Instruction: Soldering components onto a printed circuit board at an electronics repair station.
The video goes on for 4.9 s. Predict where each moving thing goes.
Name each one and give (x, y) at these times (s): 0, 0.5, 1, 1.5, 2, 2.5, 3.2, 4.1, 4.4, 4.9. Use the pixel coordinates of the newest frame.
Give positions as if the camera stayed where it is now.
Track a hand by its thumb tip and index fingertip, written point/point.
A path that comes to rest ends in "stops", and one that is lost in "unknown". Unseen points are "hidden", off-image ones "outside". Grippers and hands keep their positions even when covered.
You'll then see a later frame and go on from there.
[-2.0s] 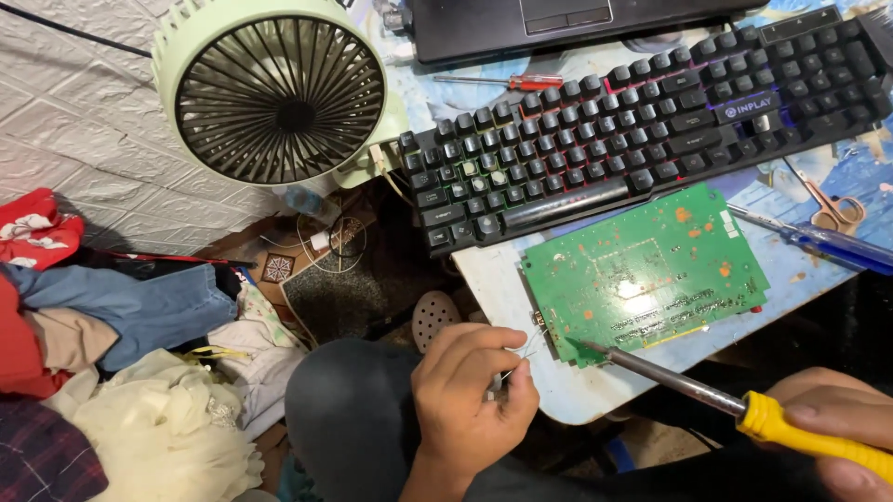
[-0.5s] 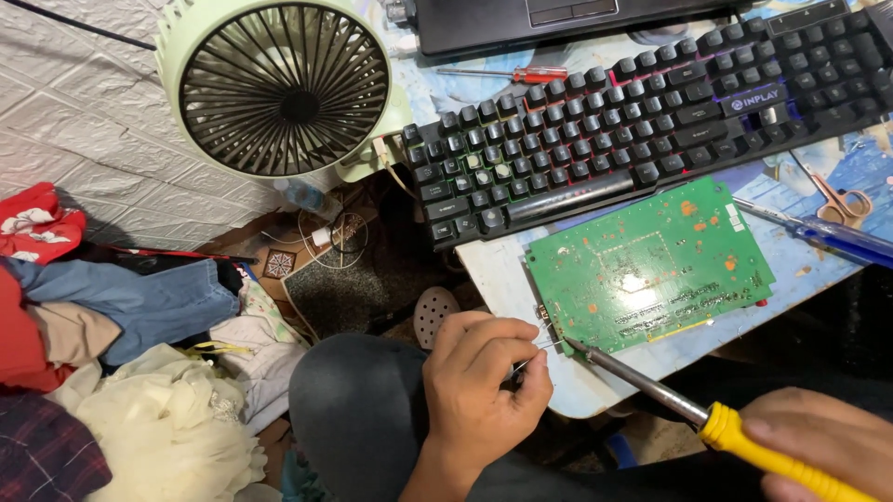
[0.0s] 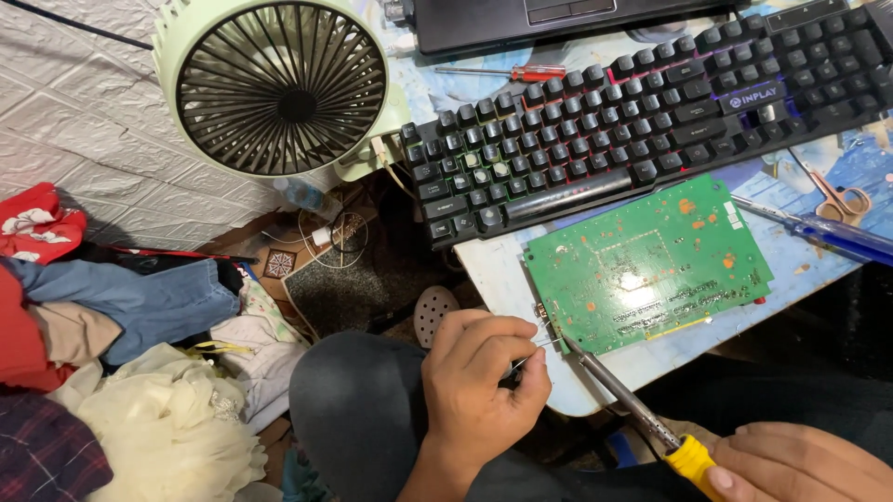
yellow-handled soldering iron: (691, 459) (690, 460) (707, 447) (717, 431) (718, 424) (716, 426) (714, 426) (713, 422) (716, 412) (716, 414)
right hand: (717, 485)/(707, 453) (702, 484)/(704, 451) outside/(727, 439) (773, 467)/(743, 421) (780, 457)/(744, 413) (774, 464)/(742, 421) (766, 466)/(741, 423) (764, 453)/(737, 409) (773, 443)/(744, 405) (771, 450)/(740, 404)

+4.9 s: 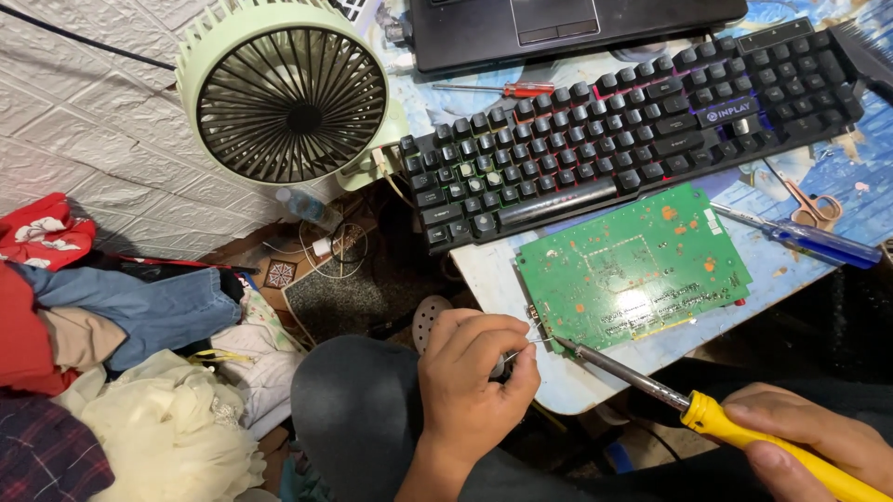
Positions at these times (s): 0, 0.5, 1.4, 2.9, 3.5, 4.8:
yellow-handled soldering iron: (703, 413) (704, 414) (692, 440) (708, 406) (704, 402) (698, 422)
right hand: (756, 446)/(726, 403) (756, 446)/(725, 402) (724, 496)/(708, 438) (766, 434)/(737, 400) (760, 427)/(735, 393) (746, 457)/(723, 410)

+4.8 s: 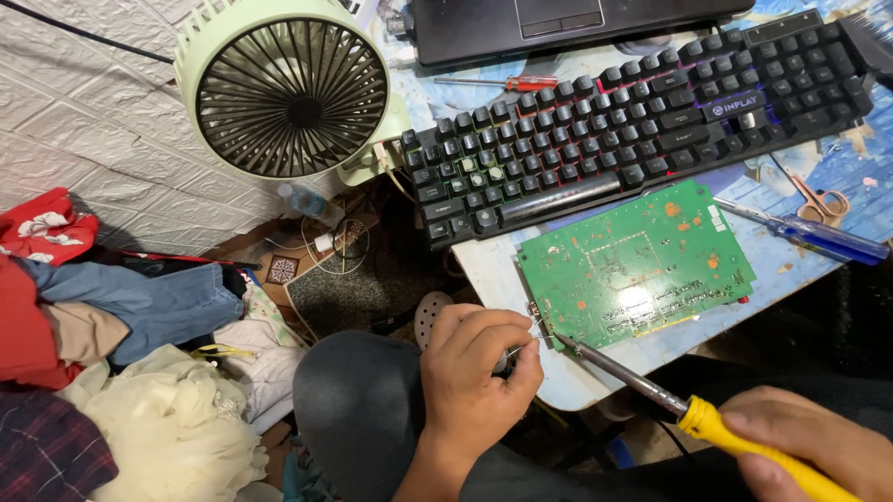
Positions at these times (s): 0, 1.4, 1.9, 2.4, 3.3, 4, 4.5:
right hand: (749, 454)/(725, 407) (762, 429)/(734, 397) (760, 431)/(737, 402) (765, 429)/(739, 397) stops

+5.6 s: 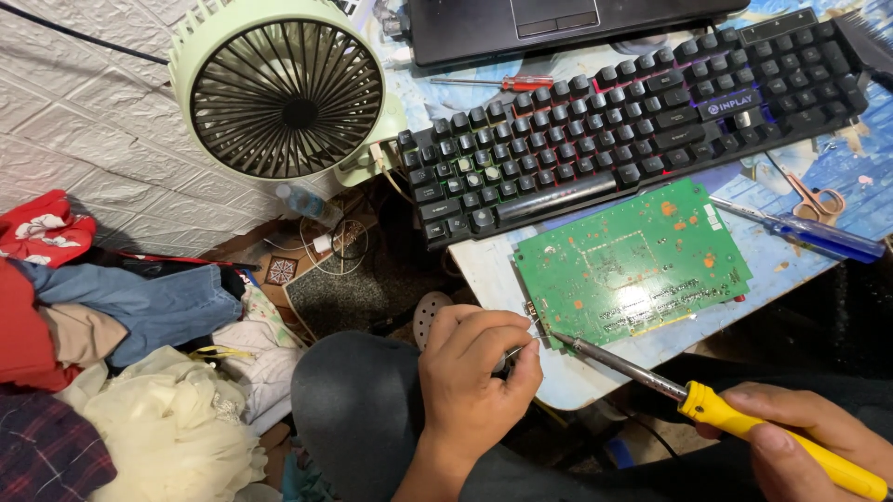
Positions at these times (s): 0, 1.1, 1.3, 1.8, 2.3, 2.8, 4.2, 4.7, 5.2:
right hand: (759, 427)/(732, 398) (759, 428)/(733, 398) (759, 427)/(732, 397) (777, 430)/(751, 394) (764, 426)/(742, 398) stops

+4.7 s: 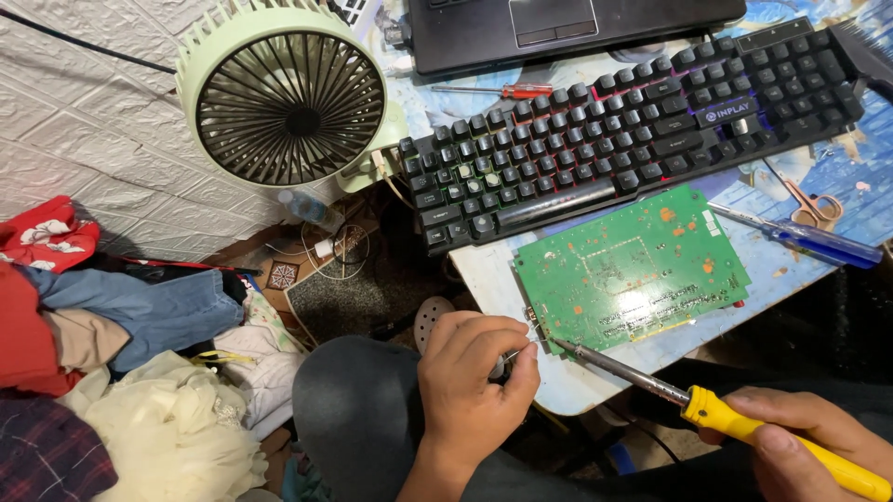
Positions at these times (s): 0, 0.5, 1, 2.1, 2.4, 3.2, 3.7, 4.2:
yellow-handled soldering iron: (703, 407) (704, 408) (724, 399) (707, 400) stops
right hand: (762, 430)/(739, 397) (762, 429)/(739, 398) (792, 423)/(756, 391) (769, 418)/(738, 388) stops

